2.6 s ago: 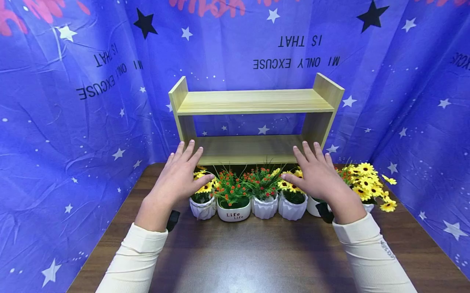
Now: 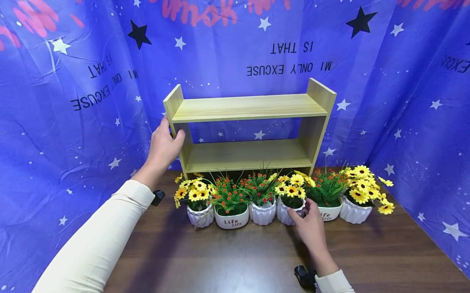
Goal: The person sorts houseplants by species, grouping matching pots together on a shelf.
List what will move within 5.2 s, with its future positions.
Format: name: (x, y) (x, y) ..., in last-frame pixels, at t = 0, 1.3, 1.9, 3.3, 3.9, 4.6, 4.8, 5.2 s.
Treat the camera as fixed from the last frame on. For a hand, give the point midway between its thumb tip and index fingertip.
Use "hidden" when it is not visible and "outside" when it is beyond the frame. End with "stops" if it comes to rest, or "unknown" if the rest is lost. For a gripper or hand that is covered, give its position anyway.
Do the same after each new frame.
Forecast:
yellow daisies in white ribbed pot: (292, 201) (292, 201) (292, 201) (293, 204) (296, 199) (301, 182) (305, 172) (319, 150)
right hand: (301, 205) (296, 207) (297, 207) (298, 209) (301, 203) (306, 187) (309, 178) (324, 156)

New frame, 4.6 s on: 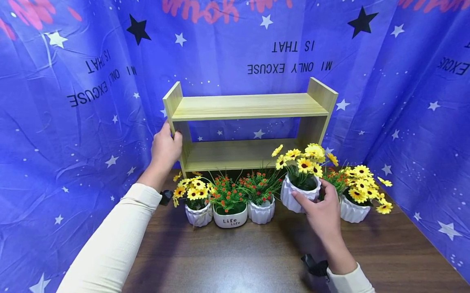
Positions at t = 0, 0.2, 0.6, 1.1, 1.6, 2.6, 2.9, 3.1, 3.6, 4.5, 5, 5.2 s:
yellow daisies in white ribbed pot: (302, 181) (306, 172) (320, 150) (335, 101) (318, 82) (307, 78) (305, 77) (304, 77) (299, 74) (296, 72) stops
right hand: (306, 186) (310, 178) (325, 156) (339, 110) (323, 92) (309, 92) (306, 93) (305, 91) (302, 87) (298, 86) (310, 74) (320, 73)

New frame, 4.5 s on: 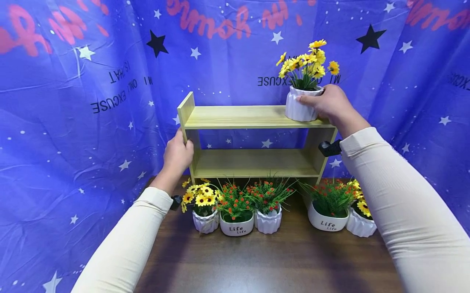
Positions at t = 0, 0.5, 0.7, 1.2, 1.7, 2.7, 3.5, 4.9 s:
right hand: (307, 97) (319, 86) (329, 85) (365, 117) (389, 166) (375, 220) (374, 228) (368, 212)

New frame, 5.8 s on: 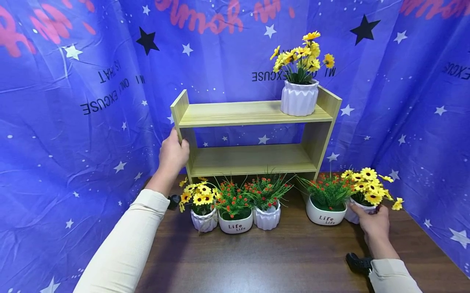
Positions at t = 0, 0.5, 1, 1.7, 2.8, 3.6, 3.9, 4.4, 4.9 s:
yellow daisies in white ribbed pot: (364, 198) (373, 191) (381, 176) (381, 154) (348, 96) (294, 87) (278, 85) (265, 85) (259, 83)
right hand: (366, 204) (375, 197) (380, 182) (382, 161) (345, 108) (294, 97) (280, 97) (268, 98) (263, 94)

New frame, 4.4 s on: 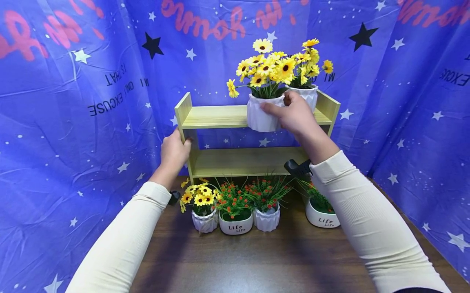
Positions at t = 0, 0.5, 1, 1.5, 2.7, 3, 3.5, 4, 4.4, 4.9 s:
yellow daisies in white ribbed pot: (266, 90) (259, 87) (256, 84) stops
right hand: (268, 102) (264, 98) (261, 93) (260, 91) (263, 90) (268, 100) (259, 146) (238, 169) (221, 189) (203, 217)

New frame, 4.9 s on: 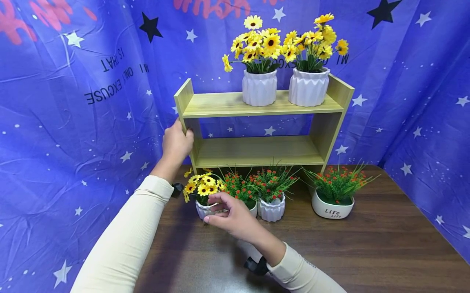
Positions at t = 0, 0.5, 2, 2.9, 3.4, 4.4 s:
right hand: (206, 210) (204, 226) (216, 205) (211, 201) (209, 202) (210, 205)

